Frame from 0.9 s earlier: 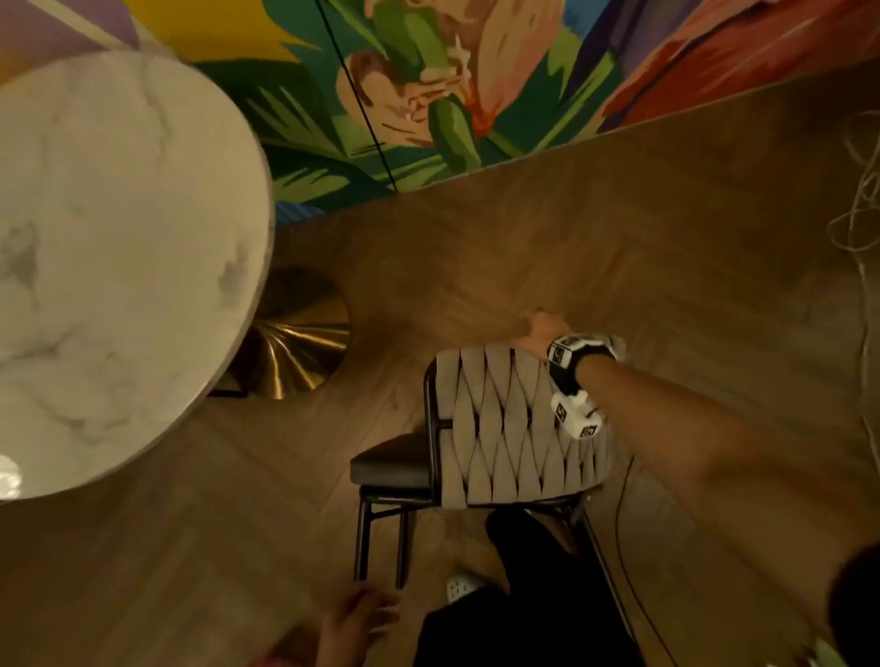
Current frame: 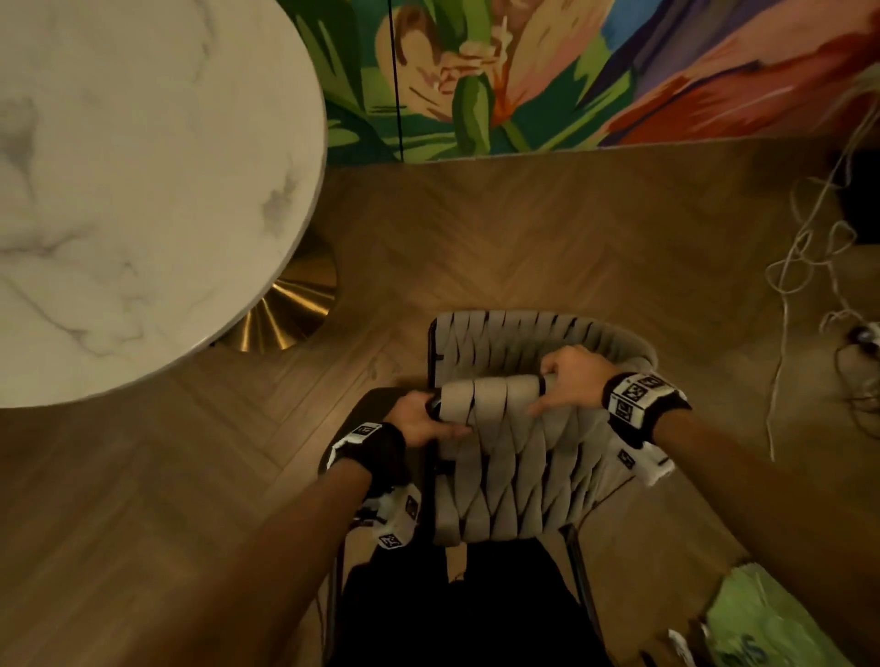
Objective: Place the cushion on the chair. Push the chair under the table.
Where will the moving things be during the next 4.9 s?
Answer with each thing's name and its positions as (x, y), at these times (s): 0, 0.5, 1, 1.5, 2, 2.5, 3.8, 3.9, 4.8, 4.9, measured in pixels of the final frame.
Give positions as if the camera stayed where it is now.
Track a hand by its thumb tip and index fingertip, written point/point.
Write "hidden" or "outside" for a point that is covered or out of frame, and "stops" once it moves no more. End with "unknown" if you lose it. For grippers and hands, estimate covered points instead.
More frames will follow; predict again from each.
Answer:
woven-back chair with gray seat cushion: (495, 426) (506, 320) (500, 405) (522, 462) (522, 462) (509, 406) (583, 244) (580, 243) (497, 170) (486, 161)
left hand: (467, 434)/(460, 419) (446, 431)/(436, 413) (389, 571)/(397, 562) (388, 633)/(398, 638) (411, 627)/(419, 614) (409, 557)/(404, 562) (511, 368)/(512, 376) (516, 352)/(517, 364) (439, 318)/(443, 304) (432, 307)/(431, 300)
right hand: (521, 411)/(550, 391) (530, 431)/(558, 406) (485, 601)/(492, 549) (560, 632)/(555, 632) (616, 564)/(613, 569) (601, 525)/(608, 527) (633, 336)/(629, 351) (638, 337)/(631, 350) (599, 238)/(598, 244) (588, 225)/(590, 229)

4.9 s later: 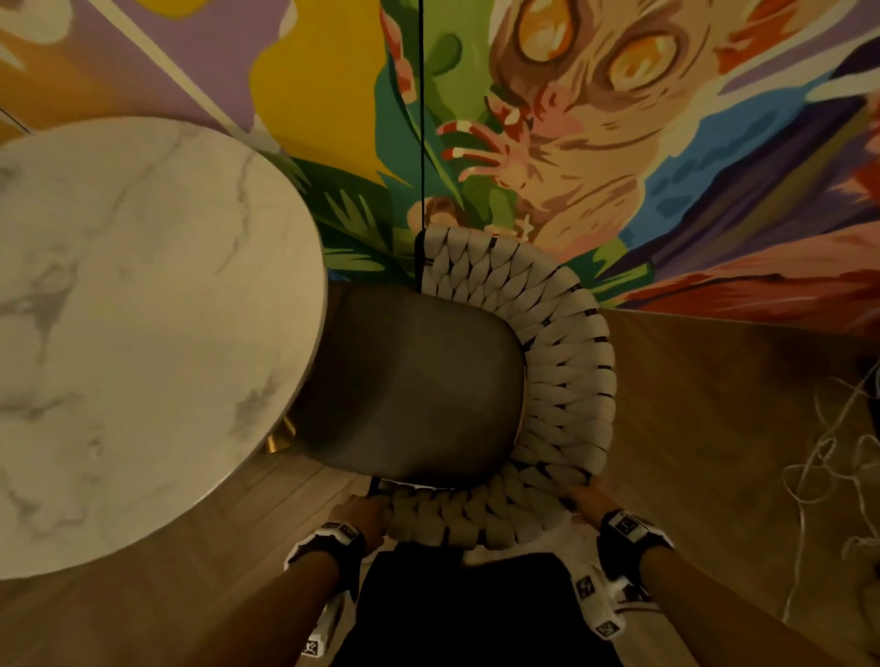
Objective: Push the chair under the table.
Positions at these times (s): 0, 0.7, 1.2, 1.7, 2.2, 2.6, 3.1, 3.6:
woven-back chair with gray seat cushion: (467, 385) (453, 342) (445, 361) (447, 359) (451, 354) (441, 349) (435, 347) (447, 359)
left hand: (381, 531)/(386, 512) (372, 481)/(373, 468) (367, 512)/(372, 486) (326, 495)/(323, 496) (358, 489)/(370, 500) (353, 484)/(355, 496) (352, 474)/(342, 470) (370, 495)/(360, 483)
right hand: (555, 483)/(559, 480) (543, 438)/(548, 430) (551, 473)/(552, 465) (557, 443)/(557, 447) (573, 377)/(577, 380) (554, 370)/(561, 382) (518, 403)/(534, 407) (531, 402)/(549, 412)

